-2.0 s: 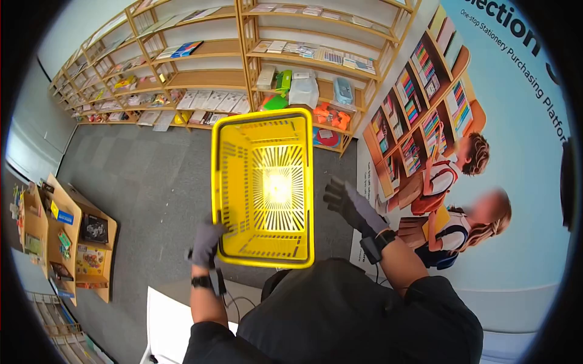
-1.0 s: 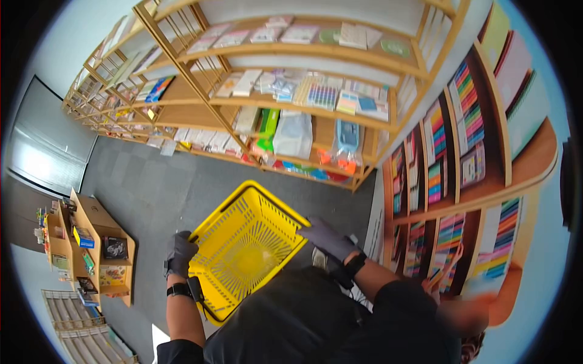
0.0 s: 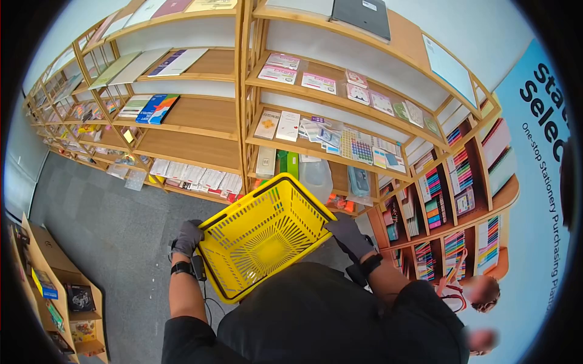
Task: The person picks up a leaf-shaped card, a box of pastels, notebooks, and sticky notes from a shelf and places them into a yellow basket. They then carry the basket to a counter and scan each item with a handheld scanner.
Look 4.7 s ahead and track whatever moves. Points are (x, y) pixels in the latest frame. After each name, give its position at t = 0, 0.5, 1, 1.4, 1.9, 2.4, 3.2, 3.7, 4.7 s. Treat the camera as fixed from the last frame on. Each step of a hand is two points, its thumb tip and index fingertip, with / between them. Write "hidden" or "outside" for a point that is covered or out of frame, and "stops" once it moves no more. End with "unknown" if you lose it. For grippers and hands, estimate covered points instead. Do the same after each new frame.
yellow shopping basket: (264, 239) (241, 248) (278, 215) (272, 220) (263, 229) (259, 230) (259, 225) (263, 228) (273, 233)
beige patterned sticky note pad: (414, 114) (414, 114) (414, 114) (414, 114) (414, 114) (414, 114) (414, 114) (410, 113) (280, 237)
left hand: (203, 235)/(203, 227) (199, 232)/(197, 226) (245, 196)/(238, 202) (248, 197)/(242, 203) (235, 212)/(230, 216) (230, 216)/(226, 218) (230, 210)/(226, 212) (234, 210)/(230, 214) (238, 213)/(228, 217)
right hand: (326, 225)/(328, 220) (290, 218)/(290, 211) (332, 197)/(328, 193) (440, 151)/(440, 141) (434, 128)/(436, 109) (432, 128)/(430, 109) (422, 115)/(425, 105) (411, 118)/(410, 98) (374, 143)/(370, 125)

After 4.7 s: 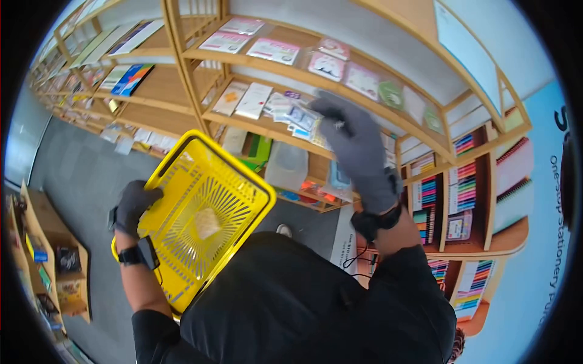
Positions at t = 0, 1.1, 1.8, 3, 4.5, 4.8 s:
green leaf-shaped card: (390, 95) (390, 95) (383, 84) (410, 111) (446, 98) (432, 107)
left hand: (160, 192)/(156, 194) (155, 198)/(155, 199) (162, 200)/(158, 202) (172, 189)/(168, 192) (163, 186)/(162, 189) (166, 189)/(164, 190)
right hand: (323, 124)/(320, 97) (399, 104)/(382, 70) (396, 104)/(383, 59) (415, 104)/(417, 95) (453, 86)/(460, 88) (443, 97)/(446, 104)

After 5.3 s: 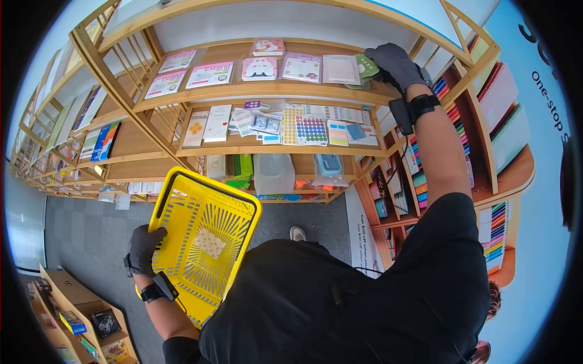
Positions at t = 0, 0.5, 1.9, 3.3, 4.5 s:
yellow shopping basket: (200, 240) (197, 244) (190, 252) (193, 246) (193, 242)
beige patterned sticky note pad: (210, 242) (203, 245) (188, 250) (196, 244) (198, 242)
green leaf-shaped card: (366, 66) (361, 60) (198, 280) (203, 278) (202, 278)
green leaf-shaped card: (359, 84) (359, 84) hidden hidden (327, 62)
pale pink sticky note pad: (341, 69) (339, 63) (189, 281) (195, 278) (194, 275)
left hand: (163, 231)/(163, 233) (158, 234)/(159, 236) (153, 235)/(148, 235) (152, 235)/(153, 237) (154, 231)/(154, 233)
right hand: (366, 52)/(377, 60) (356, 44)/(353, 54) (233, 161)/(220, 149) (352, 62)/(353, 54) (331, 65)/(315, 56)

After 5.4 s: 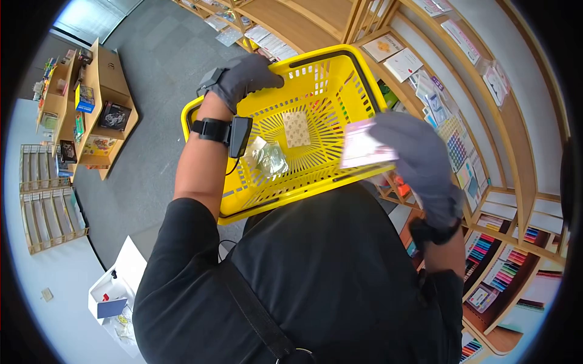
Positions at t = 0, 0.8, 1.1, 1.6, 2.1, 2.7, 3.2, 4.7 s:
yellow shopping basket: (287, 132) (304, 132) (300, 131) (297, 129) (291, 131) stops
purple-bordered memo pad: (366, 144) (284, 136) (281, 137) (278, 138) (275, 139) (276, 139) (278, 137) (280, 136)
pink and white cartoon card pack: (493, 86) (493, 86) (493, 83) (499, 84) (498, 75) (497, 85) (511, 114) (403, 118)
red cartoon card pack: (502, 76) (502, 76) hidden hidden hidden hidden (508, 96) (398, 88)
left hand: (281, 83)/(271, 77) (279, 83)/(268, 83) (276, 84)/(267, 84) (268, 86)/(259, 84) (257, 88)/(251, 86) (261, 89)/(255, 88) (264, 88)/(258, 84) (267, 87)/(262, 83)
right hand: (394, 149)/(377, 130) (521, 104)/(527, 90) (497, 93)/(503, 69) (503, 95)/(504, 64) (499, 82)/(506, 59) (500, 96)/(498, 74) (510, 108)/(504, 87) (415, 90)/(391, 53)

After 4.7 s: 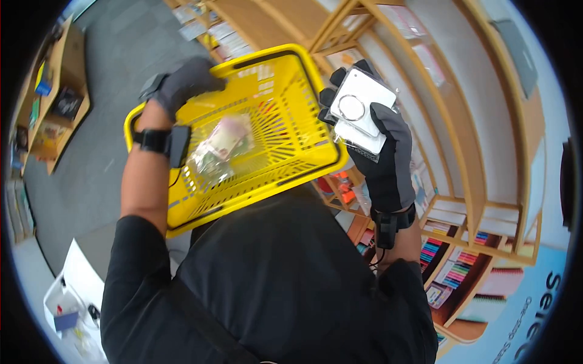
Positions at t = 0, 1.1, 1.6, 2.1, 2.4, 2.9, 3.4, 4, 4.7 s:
yellow shopping basket: (241, 136) (230, 141) (233, 139) (225, 136) (226, 135) (252, 128) (279, 115) (249, 114) (258, 123)
purple-bordered memo pad: (228, 136) (222, 137) (217, 143) (210, 142) hidden hidden hidden hidden hidden
pink and white cartoon card pack: (362, 130) (301, 132) (306, 128) (290, 120) (270, 124) (220, 161) (259, 157) (236, 153) (231, 167)
red cartoon card pack: (362, 100) (269, 122) (225, 130) (217, 128) (217, 131) (234, 125) (269, 117) (239, 111) (243, 123)
pink and white Extend pack: (428, 64) (428, 64) (428, 64) (428, 64) (428, 64) (428, 64) (460, 90) (387, 74) (214, 144)
left hand: (222, 84)/(216, 80) (226, 84)/(215, 80) (223, 82)/(213, 77) (211, 81)/(202, 77) (210, 85)/(202, 81) (228, 78)/(218, 78) (256, 66)/(240, 65) (238, 64)/(226, 62) (238, 72)/(226, 69)
right hand: (381, 105)/(360, 65) (295, 122)/(291, 96) (337, 92)/(298, 80) (313, 82)/(280, 76) (272, 97)/(257, 87) (437, 109)/(436, 92) (468, 116)/(468, 105) (410, 167)/(417, 89) (455, 110)/(468, 97)

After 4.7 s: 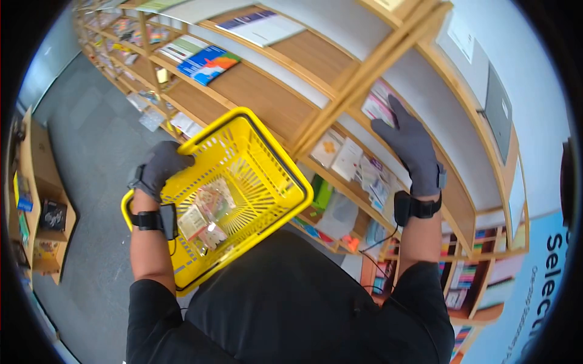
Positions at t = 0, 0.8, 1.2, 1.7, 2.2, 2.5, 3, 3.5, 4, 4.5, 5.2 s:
yellow shopping basket: (221, 196) (220, 194) (220, 192) (214, 197) (214, 199) (209, 204) (198, 194) (192, 192) (228, 185) (252, 187) (234, 232)
pink and white cartoon card pack: (211, 237) (217, 237) (214, 235) (212, 236) (207, 238) (206, 238) (199, 232) (196, 231) (221, 221) (243, 232) (240, 275)
red cartoon card pack: (209, 199) (208, 201) (207, 198) (203, 199) (198, 202) (197, 202) hidden hidden hidden hidden hidden
pink and white Extend pack: (376, 111) (385, 92) (385, 89) (392, 96) (401, 106) (252, 198) (177, 216) (173, 217) (208, 204) (225, 211) (214, 261)
pink and white Extend pack: (383, 92) (383, 92) (381, 82) (382, 91) (384, 104) (226, 206) hidden hidden hidden hidden hidden
left hand: (191, 159)/(182, 156) (182, 163)/(176, 166) (187, 160)/(180, 160) (178, 165)/(171, 166) (181, 164)/(173, 162) (184, 164)/(176, 159) (169, 165)/(163, 166) (155, 169)/(147, 174) (209, 153)/(206, 155) (231, 157)/(220, 155) (199, 215)/(188, 212)
right hand: (382, 122)/(395, 100) (384, 100)/(390, 82) (386, 96)/(386, 79) (392, 83)/(380, 60) (413, 119)/(410, 103) (279, 193)/(258, 180) (243, 195)/(221, 184) (283, 186)/(274, 179) (321, 224)/(315, 219) (352, 225)/(344, 221) (339, 234)/(330, 233)

